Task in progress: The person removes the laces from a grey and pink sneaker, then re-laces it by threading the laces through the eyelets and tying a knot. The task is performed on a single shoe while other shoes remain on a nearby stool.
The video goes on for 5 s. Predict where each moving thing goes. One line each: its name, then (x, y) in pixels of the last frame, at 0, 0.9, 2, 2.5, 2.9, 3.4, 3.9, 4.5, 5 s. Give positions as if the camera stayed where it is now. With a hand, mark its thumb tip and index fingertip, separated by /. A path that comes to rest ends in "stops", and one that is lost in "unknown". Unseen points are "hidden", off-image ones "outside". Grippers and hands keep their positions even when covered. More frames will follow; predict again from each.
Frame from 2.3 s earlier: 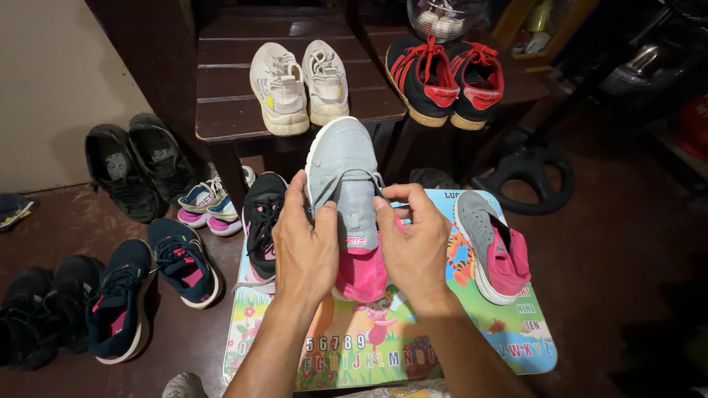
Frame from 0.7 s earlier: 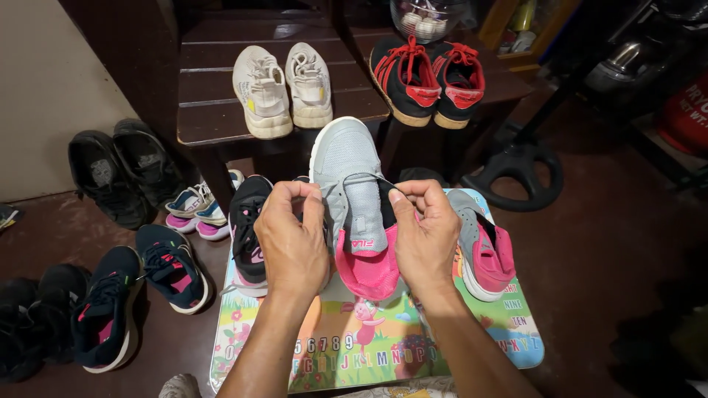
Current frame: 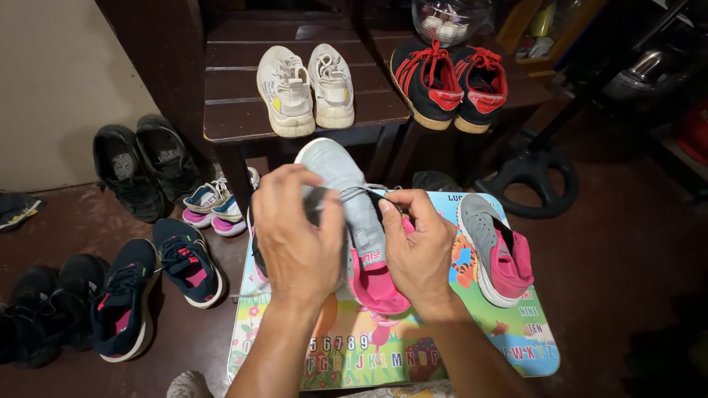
grey shoelace: (345, 193) (344, 190) (334, 188) (350, 195) (350, 195) (331, 184) (351, 192) (337, 195) (334, 190)
left hand: (330, 200)/(315, 187) (327, 194)/(317, 193) (299, 182)/(294, 184) (348, 206)/(338, 192) (349, 207)/(335, 201) (284, 192)/(281, 195) (348, 210)/(338, 194) (322, 198)/(313, 198) (290, 196)/(268, 178)
right hand: (384, 204)/(391, 199) (391, 200)/(394, 198) (390, 200)/(392, 200) (370, 210)/(374, 204) (369, 209)/(375, 204) (394, 197)/(396, 196) (370, 208)/(376, 202) (380, 203)/(383, 201) (385, 200)/(389, 200)

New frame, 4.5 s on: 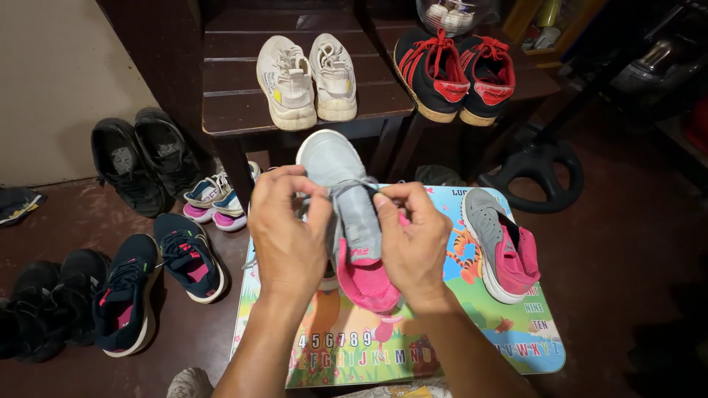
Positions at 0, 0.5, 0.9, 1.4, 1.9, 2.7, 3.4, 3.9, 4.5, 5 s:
grey and pink sneaker: (353, 219) (351, 214) (349, 224) (347, 216) (347, 220) (348, 219) (344, 222) (346, 234) (352, 215) (352, 214)
grey shoelace: (336, 189) (333, 184) (341, 188) (329, 186) (333, 188) (338, 190) (337, 195) (338, 210) (325, 185) (334, 188)
left hand: (321, 193)/(312, 192) (288, 190)/(265, 172) (341, 204)/(327, 191) (302, 186)/(300, 189) (320, 199)/(312, 187) (334, 203)/(324, 199) (335, 201)/(325, 192) (342, 213)/(332, 205) (312, 185)/(306, 200) (324, 197)/(316, 191)
right hand: (381, 197)/(384, 195) (385, 194)/(390, 194) (362, 206)/(369, 199) (383, 193)/(385, 192) (368, 202)/(375, 199) (365, 200)/(368, 199) (354, 205)/(358, 195) (357, 208)/(354, 197) (385, 187)/(385, 181) (383, 188)/(383, 180)

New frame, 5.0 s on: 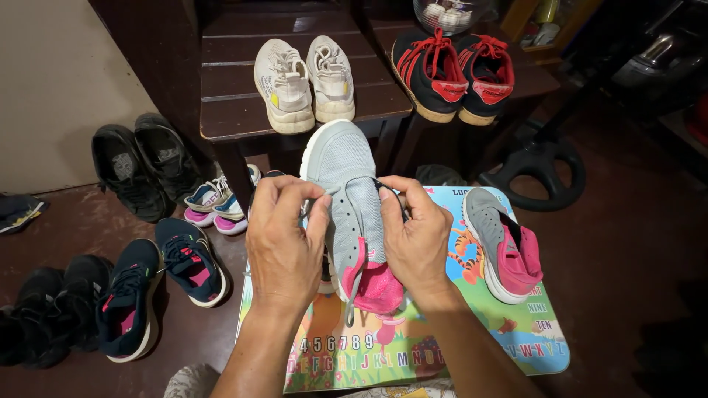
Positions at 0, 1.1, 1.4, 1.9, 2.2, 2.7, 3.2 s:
grey and pink sneaker: (353, 216) (351, 217) (351, 222) (373, 211) (358, 217) (353, 218) (362, 214)
grey shoelace: (334, 190) (325, 190) (329, 196) (325, 178) (340, 191) (325, 198) (308, 182)
left hand: (324, 200)/(316, 193) (309, 201)/(297, 175) (320, 200)/(313, 196) (239, 187)/(235, 194) (335, 209)/(325, 181) (315, 200)/(308, 194) (280, 196)/(265, 184)
right hand: (383, 190)/(383, 181) (386, 193)/(386, 184) (381, 196)/(380, 188) (411, 185)/(410, 179) (386, 192)/(387, 182) (383, 194)/(382, 186) (399, 187)/(398, 180)

